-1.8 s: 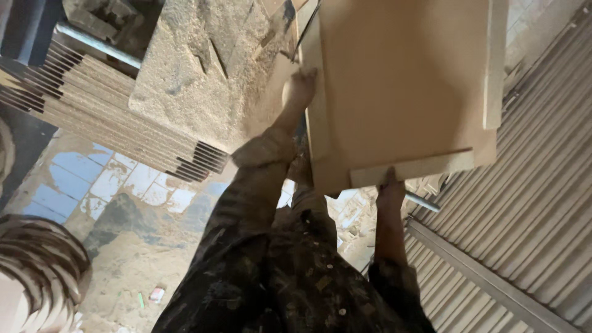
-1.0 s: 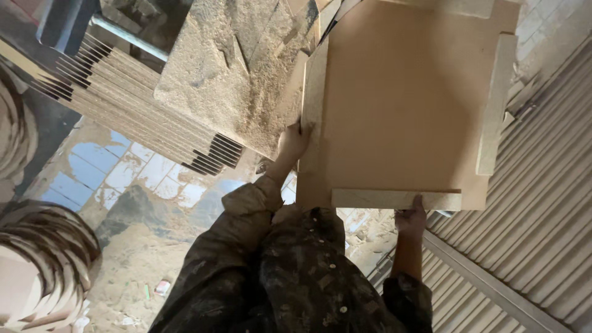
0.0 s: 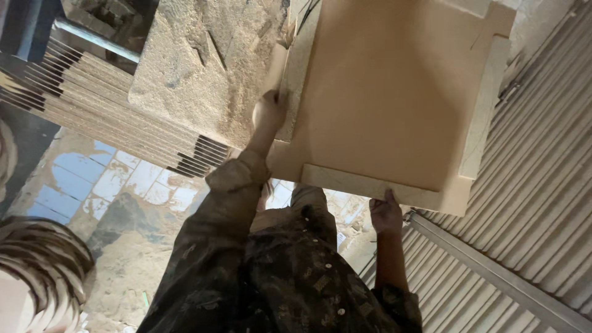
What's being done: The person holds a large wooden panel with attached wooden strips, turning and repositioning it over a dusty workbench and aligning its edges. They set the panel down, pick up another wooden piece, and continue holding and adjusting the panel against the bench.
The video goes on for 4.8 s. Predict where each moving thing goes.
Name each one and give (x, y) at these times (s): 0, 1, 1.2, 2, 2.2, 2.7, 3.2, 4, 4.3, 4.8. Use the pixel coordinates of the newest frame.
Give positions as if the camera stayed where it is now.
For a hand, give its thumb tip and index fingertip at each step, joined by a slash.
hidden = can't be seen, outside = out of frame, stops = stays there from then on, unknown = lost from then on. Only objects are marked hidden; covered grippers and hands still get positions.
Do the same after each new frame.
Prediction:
large brown wooden panel with edge strips: (390, 91) (388, 95) (388, 92) (386, 89) (390, 83) (439, 35) (395, 89) (387, 100) (383, 98) (378, 100)
left hand: (288, 89)/(281, 98) (273, 91)/(267, 93) (274, 69)/(266, 77) (288, 134)/(289, 149) (289, 123)/(291, 138) (324, 30)/(319, 53) (293, 133)/(295, 142) (288, 126)/(289, 139) (285, 111)/(287, 127) (282, 96)/(285, 111)
right hand: (391, 188)/(390, 185) (370, 186)/(367, 184) (359, 184)/(356, 176) (342, 184)/(339, 177) (340, 174)/(338, 167) (370, 93)/(372, 91) (437, 220)/(429, 212) (423, 194)/(417, 194) (416, 191)/(409, 189) (400, 196)/(395, 189)

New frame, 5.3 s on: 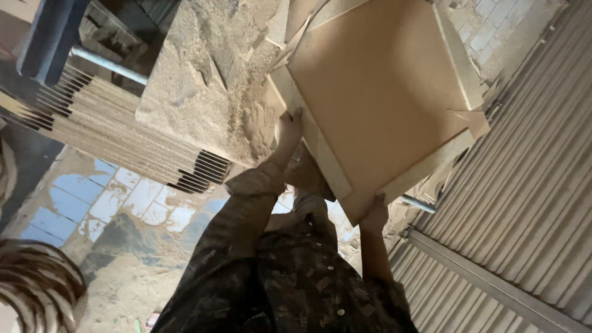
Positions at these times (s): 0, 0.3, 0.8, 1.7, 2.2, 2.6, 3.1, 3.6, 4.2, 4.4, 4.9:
large brown wooden panel with edge strips: (375, 93) (390, 71) (370, 118) (369, 108) (381, 82) (371, 108) (368, 113) (375, 95) (367, 109) (361, 117) (361, 114)
left hand: (303, 99)/(296, 114) (316, 68)/(307, 81) (288, 121)/(281, 137) (296, 115)/(288, 127) (310, 71)/(303, 88) (292, 105)/(285, 118) (284, 137)/(279, 142) (294, 109)/(291, 116) (273, 115)/(267, 125) (269, 103)/(264, 108) (289, 176)/(290, 183)
right hand: (386, 187)/(371, 184) (396, 166)/(383, 169) (392, 203)/(382, 198) (365, 195)/(353, 195) (371, 161)/(357, 168) (390, 197)/(380, 191) (380, 198)/(377, 198) (383, 178)/(380, 179) (361, 192)/(355, 190) (350, 192)/(343, 191) (345, 195)/(334, 192)

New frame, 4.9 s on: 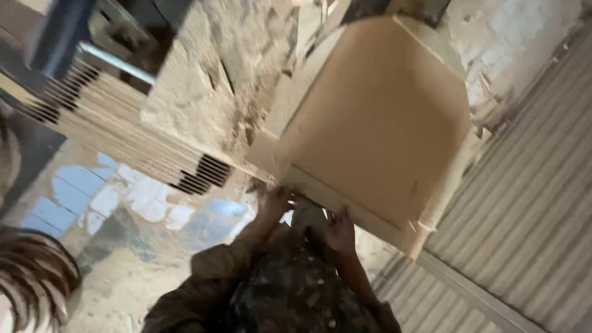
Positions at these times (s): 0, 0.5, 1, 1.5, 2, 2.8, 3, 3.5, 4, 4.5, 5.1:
large brown wooden panel with edge strips: (368, 125) (376, 118) (409, 64) (387, 103) (376, 121) (373, 125) (369, 126) (370, 124) (387, 96) (375, 125) (379, 118)
left hand: (291, 183)/(291, 190) (295, 153)/(290, 167) (327, 74)/(325, 68) (304, 137)/(298, 148) (292, 162)/(289, 173) (289, 139)/(284, 152) (288, 137)/(283, 148) (306, 150)/(299, 159) (321, 94)/(311, 108) (303, 149)/(294, 161) (302, 114)/(294, 129)
right hand: (346, 206)/(335, 202) (340, 194)/(334, 189) (372, 111)/(365, 110) (418, 211)/(405, 201) (428, 216)/(427, 213) (415, 215)/(410, 214) (410, 219)/(405, 222) (401, 218)/(391, 214) (396, 186)/(397, 183) (393, 222)/(386, 218) (386, 206)/(382, 198)

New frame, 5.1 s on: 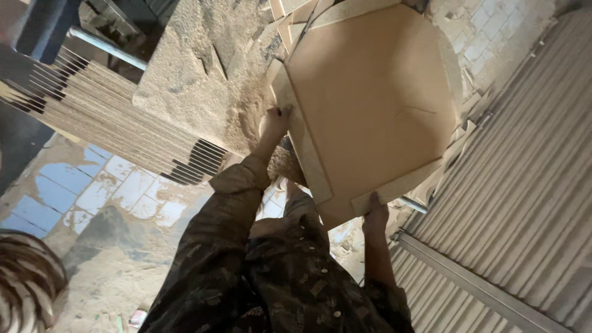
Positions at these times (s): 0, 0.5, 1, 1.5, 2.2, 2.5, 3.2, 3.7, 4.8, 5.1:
large brown wooden panel with edge strips: (368, 104) (365, 109) (373, 92) (374, 99) (366, 114) (367, 103) stops
left hand: (294, 101)/(286, 117) (298, 115)/(293, 124) (307, 89)/(294, 98) (301, 101)/(290, 111) (286, 139)/(280, 147) (288, 119)/(281, 130) (292, 110)/(281, 119) (274, 118)/(267, 115) (274, 78)/(268, 74) (263, 130)/(254, 139)
right hand: (377, 190)/(373, 183) (360, 192)/(356, 184) (357, 171)/(353, 168) (358, 188)/(353, 177) (372, 200)/(363, 198) (365, 187)/(358, 190) (361, 181)/(356, 183) (347, 182)/(343, 184) (343, 182)/(334, 178) (338, 182)/(335, 182)

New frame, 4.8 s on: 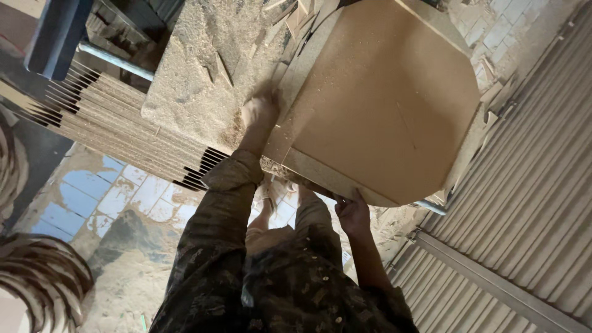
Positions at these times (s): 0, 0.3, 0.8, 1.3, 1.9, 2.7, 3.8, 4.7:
large brown wooden panel with edge strips: (377, 102) (377, 105) (378, 105) (391, 79) (407, 56) (374, 101) (377, 99) (394, 66)
left hand: (282, 80)/(276, 77) (272, 133)/(264, 143) (295, 162)/(286, 166) (302, 126)/(295, 133) (315, 100)/(313, 109) (290, 140)/(286, 149) (303, 128)/(297, 138) (318, 88)/(310, 103)
right hand: (356, 184)/(347, 180) (351, 184)/(347, 184) (334, 191)/(328, 186) (347, 153)/(343, 156) (370, 137)/(358, 133) (412, 184)/(401, 182) (368, 196)/(370, 186) (382, 158)/(386, 151)

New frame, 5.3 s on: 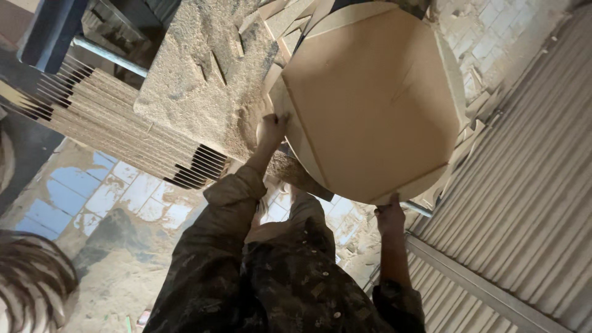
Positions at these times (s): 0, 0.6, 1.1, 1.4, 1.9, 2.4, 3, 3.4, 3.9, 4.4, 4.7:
large brown wooden panel with edge strips: (372, 104) (370, 105) (370, 102) (369, 97) (381, 74) (372, 104) (371, 103) (378, 86) (374, 100) (371, 104) (368, 110)
left hand: (290, 109)/(284, 122) (289, 94)/(281, 110) (300, 117)/(291, 124) (302, 114)/(293, 123) (314, 78)/(307, 81) (296, 102)/(288, 112) (297, 106)/(295, 111) (306, 75)/(299, 90) (298, 80)/(293, 92) (293, 91)/(290, 103) (291, 107)/(288, 122)
right hand: (393, 189)/(386, 190) (368, 197)/(377, 188) (358, 198)/(369, 178) (358, 196)/(369, 173) (373, 156)/(370, 152) (391, 185)/(382, 185) (375, 185)/(366, 184) (379, 165)/(368, 169) (363, 182)/(356, 179) (345, 182)/(338, 179) (349, 190)/(337, 187)

